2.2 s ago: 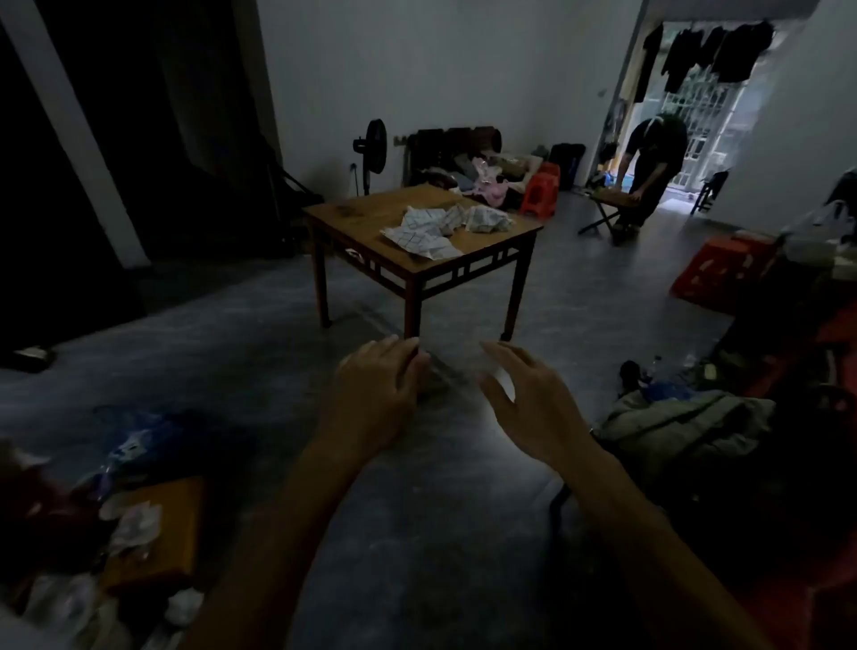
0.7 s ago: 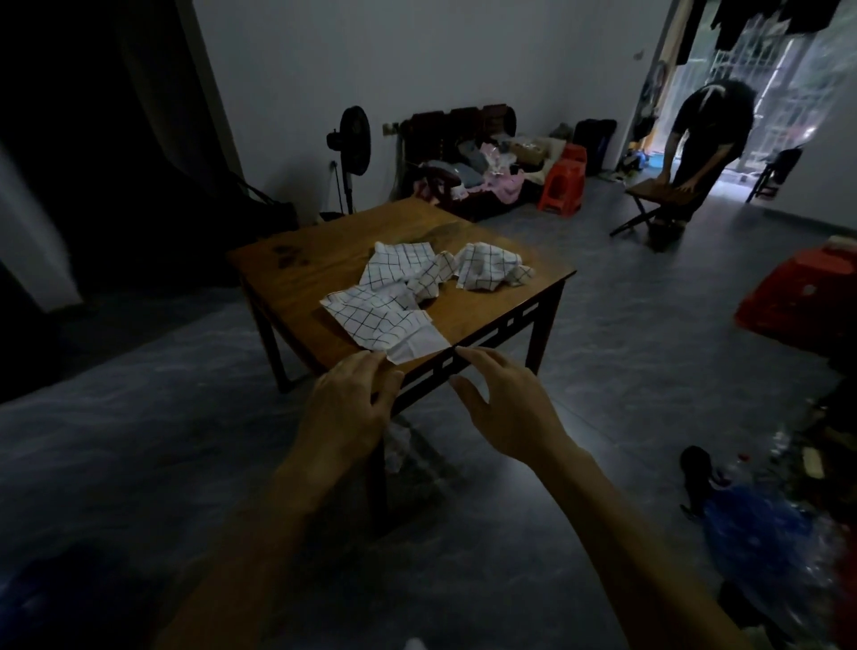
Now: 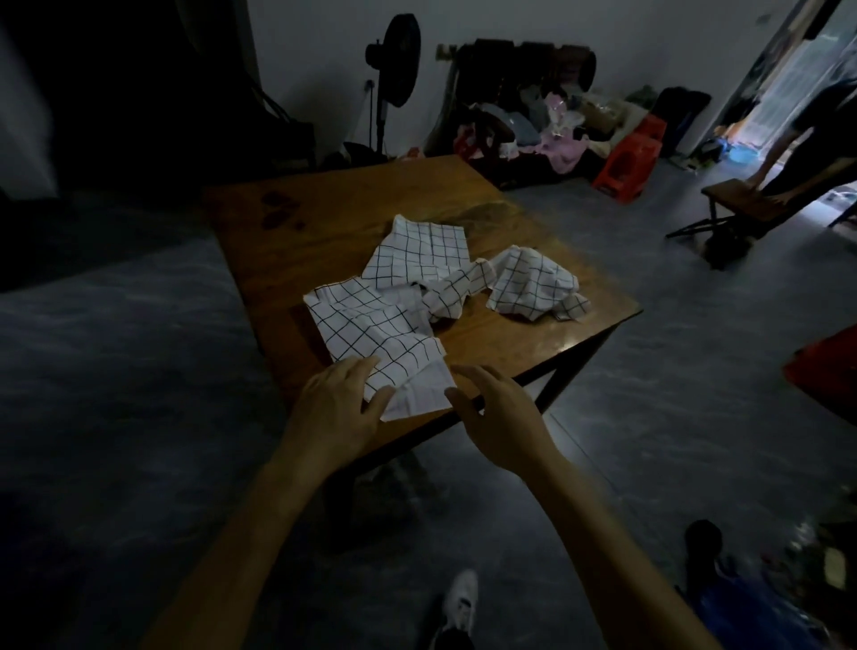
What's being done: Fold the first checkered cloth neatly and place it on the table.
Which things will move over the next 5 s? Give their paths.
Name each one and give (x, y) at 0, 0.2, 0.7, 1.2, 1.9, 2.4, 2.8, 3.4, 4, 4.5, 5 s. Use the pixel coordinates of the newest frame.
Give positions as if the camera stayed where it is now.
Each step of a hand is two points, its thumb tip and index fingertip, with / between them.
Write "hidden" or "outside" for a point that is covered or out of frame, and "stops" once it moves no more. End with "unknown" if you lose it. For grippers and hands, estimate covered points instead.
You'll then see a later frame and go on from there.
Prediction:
white checkered cloth: (380, 346) (380, 346) (380, 346) (380, 346) (391, 337) (398, 323) (425, 291) (455, 195) (423, 120) (394, 223) (384, 273)
left hand: (390, 385)/(377, 350) (416, 350)/(401, 325) (425, 303)/(409, 289) (402, 306)/(391, 293) (386, 294)/(389, 284) (390, 280)/(404, 247) (410, 244)/(413, 235) (426, 125)/(416, 98) (361, 63)/(362, 52) (353, 235)/(355, 226) (351, 290)/(355, 297)
right hand: (444, 388)/(448, 358) (463, 347)/(463, 325) (455, 316)/(448, 302) (434, 335)/(433, 328) (410, 311)/(415, 299) (411, 277)/(411, 281) (445, 221)/(438, 222) (472, 84)/(466, 87) (479, 33)/(477, 25) (453, 204)/(443, 200) (444, 258)/(448, 260)

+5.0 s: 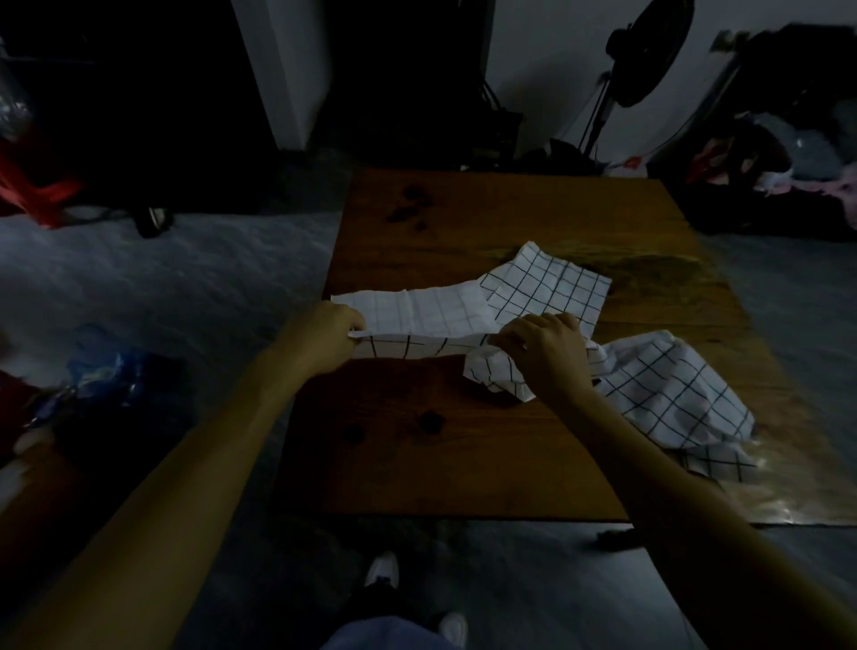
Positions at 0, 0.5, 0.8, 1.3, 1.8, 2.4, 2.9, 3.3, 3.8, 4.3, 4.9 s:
white checkered cloth: (415, 326) (394, 339) (387, 339) (389, 335) (406, 346) stops
left hand: (356, 336)/(358, 345) (331, 315)/(341, 314) (331, 306)/(341, 298) (362, 299)/(355, 281) (409, 356)/(399, 337) (407, 355)/(400, 336) (404, 347)/(394, 326) (390, 346)/(377, 325) (382, 352)/(369, 330) (388, 354)/(375, 331) (388, 353)/(380, 331)
right hand: (497, 335)/(505, 338) (453, 292)/(468, 298) (434, 284)/(448, 289) (420, 300)/(428, 295) (431, 354)/(441, 329) (415, 345)/(425, 325) (413, 346)/(422, 330) (435, 354)/(448, 334) (444, 358)/(452, 338) (411, 360)/(421, 340) (416, 354)/(428, 333)

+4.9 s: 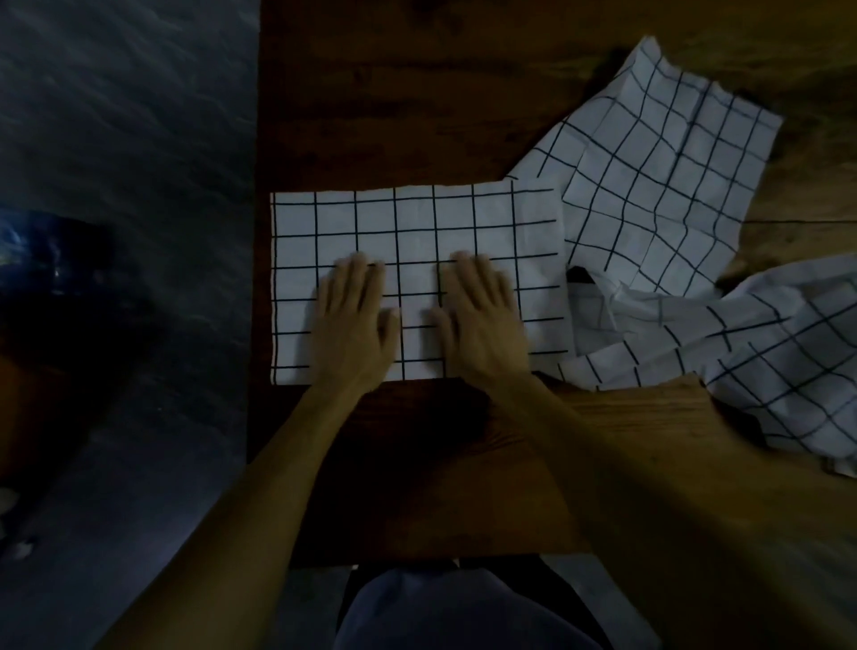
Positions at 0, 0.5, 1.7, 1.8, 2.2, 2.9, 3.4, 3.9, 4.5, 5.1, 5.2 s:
white checkered cloth: (418, 283) (418, 283) (420, 284) (420, 280) (460, 292) (532, 264) (522, 255) (527, 215) (537, 207) (499, 195) (504, 192)
left hand: (389, 306)/(371, 260) (411, 350)/(400, 299) (415, 373)/(427, 338) (431, 369)/(434, 318) (436, 265)/(442, 188) (510, 193)/(525, 163) (503, 185)/(519, 168) (416, 208)/(431, 275) (467, 201)/(438, 136) (384, 260)/(378, 259) (379, 260)/(384, 263)
right hand: (436, 307)/(453, 259) (455, 349)/(464, 287) (449, 361)/(448, 329) (456, 345)/(457, 319) (542, 222)/(509, 205) (704, 120)/(647, 138) (661, 37)/(620, 75) outside outside outside outside

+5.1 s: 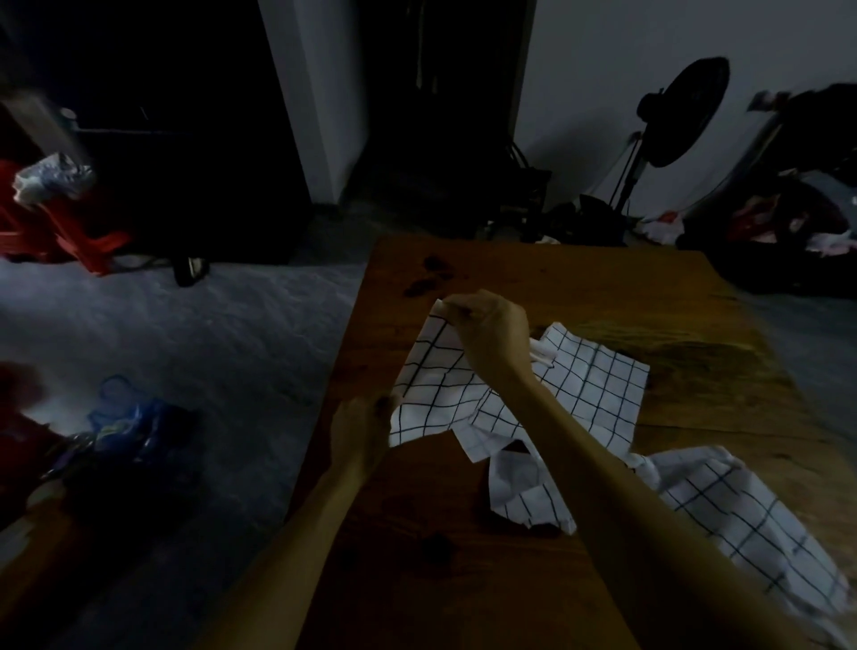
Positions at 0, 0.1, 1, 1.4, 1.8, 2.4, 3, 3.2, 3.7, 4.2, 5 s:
white checkered cloth: (445, 378) (447, 377) (449, 392) (452, 382) (451, 363) (491, 374) (470, 373) (459, 386) (448, 394) (464, 360) (462, 362)
left hand: (389, 399)/(387, 402) (387, 399)/(390, 404) (416, 353)/(426, 345) (444, 319)/(457, 314) (408, 304)/(414, 316) (471, 357)/(448, 323) (432, 326)/(426, 339) (445, 330)/(450, 335) (424, 347)/(437, 343) (420, 374)/(423, 394) (422, 326)/(438, 325)
right hand: (444, 307)/(438, 303) (450, 302)/(443, 298) (446, 322)/(442, 322) (451, 309)/(449, 308) (519, 323)/(515, 321) (512, 315)/(503, 311) (516, 318)/(528, 301) (467, 324)/(466, 293) (444, 318)/(436, 314) (483, 283)/(477, 271) (492, 293)/(470, 327)

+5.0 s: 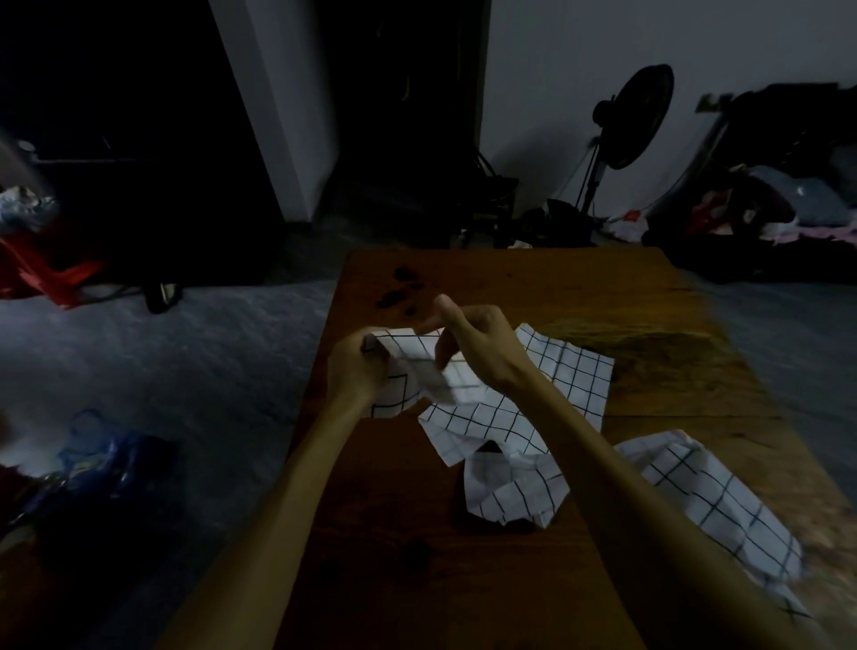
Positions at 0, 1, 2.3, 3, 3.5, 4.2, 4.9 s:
white checkered cloth: (418, 369) (431, 377) (435, 384) (420, 343) (451, 366) (436, 353) (442, 373)
left hand: (380, 337)/(396, 334) (422, 322)/(430, 323) (408, 315)/(414, 312) (376, 296)/(382, 294) (434, 324)/(421, 299) (410, 314)/(412, 315) (403, 321)/(410, 315)
right hand: (437, 301)/(421, 334) (434, 335)/(428, 334) (439, 335)/(429, 334) (498, 383)/(492, 386) (457, 334)/(450, 333) (481, 304)/(464, 308) (488, 311)/(466, 314)

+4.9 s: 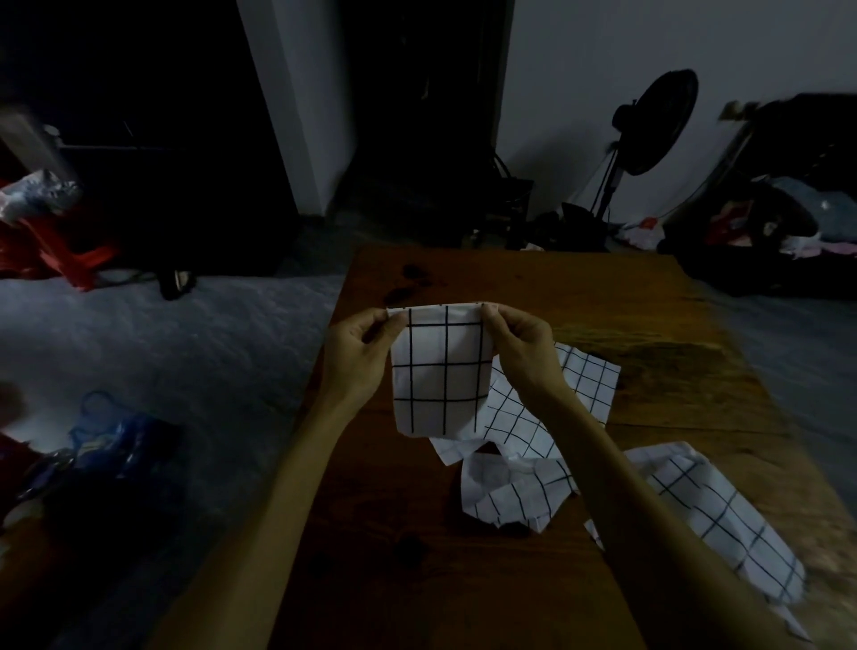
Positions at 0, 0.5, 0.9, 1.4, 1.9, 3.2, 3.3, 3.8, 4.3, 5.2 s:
white checkered cloth: (441, 370) (445, 383) (449, 387) (405, 408) (242, 493) (0, 288) (20, 263) (115, 201) (203, 166) (370, 140)
left hand: (404, 316)/(411, 310) (434, 316)/(437, 317) (441, 319)/(446, 321) (381, 330)/(389, 332) (234, 394)/(242, 392) outside outside (98, 195)/(99, 186) (196, 159)/(202, 151) (371, 131)/(381, 129)
right hand: (491, 310)/(468, 312) (458, 329)/(446, 327) (451, 339)/(447, 348) (465, 408)/(457, 411) (248, 422)/(241, 425) (24, 275)/(41, 259) (45, 257)/(60, 237) (130, 197)/(131, 185) (214, 164)/(219, 153) (372, 138)/(381, 135)

